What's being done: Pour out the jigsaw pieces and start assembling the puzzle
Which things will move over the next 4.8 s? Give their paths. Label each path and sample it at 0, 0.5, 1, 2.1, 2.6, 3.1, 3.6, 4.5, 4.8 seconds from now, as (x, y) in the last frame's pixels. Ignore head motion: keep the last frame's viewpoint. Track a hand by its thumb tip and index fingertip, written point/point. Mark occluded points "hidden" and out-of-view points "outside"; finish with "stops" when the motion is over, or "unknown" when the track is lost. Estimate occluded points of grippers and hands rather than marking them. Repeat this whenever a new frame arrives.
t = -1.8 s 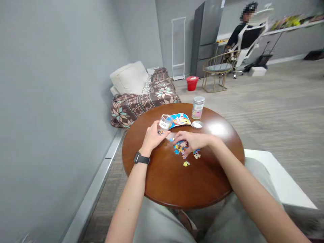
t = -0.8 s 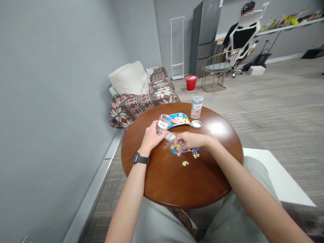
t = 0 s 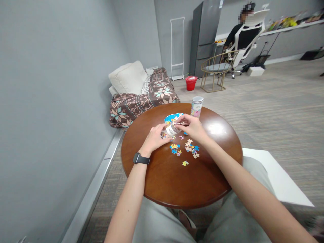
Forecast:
clear plastic puzzle jar: (171, 130) (171, 130) (161, 125) (161, 125) (165, 127) stops
left hand: (172, 138)/(170, 126) (172, 138)/(169, 126) (167, 131)/(160, 126) (167, 132)/(161, 127) (168, 134)/(164, 125) stops
right hand: (174, 125)/(176, 124) (175, 125)/(176, 123) (186, 139)/(182, 135) (174, 144)/(171, 143) (175, 124)/(175, 123) (180, 126)/(173, 127) (183, 141)/(175, 142) (184, 141)/(179, 140) (185, 141)/(179, 142)

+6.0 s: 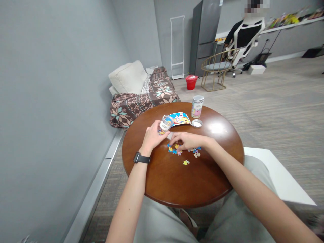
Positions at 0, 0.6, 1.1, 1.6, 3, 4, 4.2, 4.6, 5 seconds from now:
right hand: (176, 151)/(169, 148) (174, 153)/(171, 151) (177, 150)/(172, 151) (172, 141)/(171, 140) (174, 153)/(168, 148) (172, 127)/(170, 127) (174, 124)/(174, 118) (181, 134)/(180, 132) (190, 152)/(181, 143)

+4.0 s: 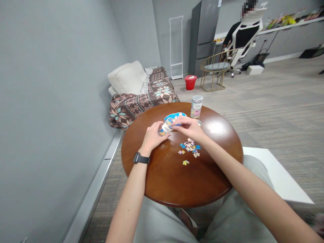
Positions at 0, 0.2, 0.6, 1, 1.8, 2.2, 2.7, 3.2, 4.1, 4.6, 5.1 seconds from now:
right hand: (172, 127)/(170, 127) (173, 124)/(174, 118) (181, 134)/(180, 132) (189, 151)/(181, 143) (189, 149)/(186, 146) (188, 150)/(181, 146) (188, 149)/(183, 148) (187, 148)/(184, 147) (188, 147)/(184, 149) (181, 122)/(178, 123) (179, 123)/(177, 123)

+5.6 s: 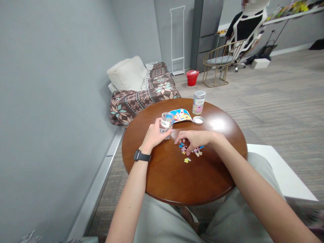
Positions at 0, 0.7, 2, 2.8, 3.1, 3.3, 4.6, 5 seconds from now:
blue jigsaw piece: (181, 145) (175, 153) (175, 153) (175, 153) (176, 151) (173, 148) hidden hidden
right hand: (184, 157)/(175, 146) (185, 153)/(181, 151) (175, 124)/(175, 121) (176, 154)/(174, 155) (178, 152)/(174, 152) (174, 149)/(175, 149) (193, 157)/(186, 148) (187, 151)/(182, 145)

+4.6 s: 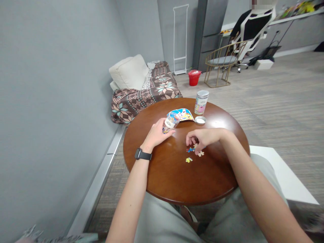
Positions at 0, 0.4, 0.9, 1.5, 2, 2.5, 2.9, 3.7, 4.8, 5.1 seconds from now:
yellow jigsaw piece: (189, 160) (189, 160) (189, 160) (189, 160) (189, 160) (189, 160) (189, 160) (188, 160) (187, 147) (186, 147)
blue and red jigsaw piece: (189, 150) (187, 149) (185, 147) (183, 149) (183, 149) (183, 149) (183, 149) (183, 149) (185, 144) (185, 144)
right hand: (194, 157)/(188, 148) (189, 151)/(184, 145) (192, 154)/(184, 145) (190, 147)/(184, 147) (181, 138)/(180, 136) (183, 120)/(180, 121) (182, 121)/(182, 120) (190, 162)/(176, 148) (186, 149)/(182, 144) (186, 149)/(181, 146)

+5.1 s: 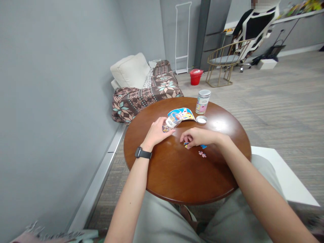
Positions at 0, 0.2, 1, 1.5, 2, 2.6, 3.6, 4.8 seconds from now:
clear plastic puzzle jar: (172, 122) (172, 122) (171, 122) (175, 125) (160, 118) (165, 118) (166, 120) (172, 125)
left hand: (173, 131)/(169, 122) (174, 131)/(169, 122) (173, 131)/(169, 122) (177, 135)/(174, 123) (168, 121)/(161, 117) (170, 125)/(165, 120) (171, 127)/(166, 121) (176, 133)/(173, 122)
right hand: (186, 149)/(181, 145) (187, 148)/(184, 148) (185, 148)/(184, 148) (180, 122)/(179, 122) (185, 128)/(190, 133) (201, 153)/(201, 145) (200, 155)/(199, 154) (176, 119)/(175, 122)

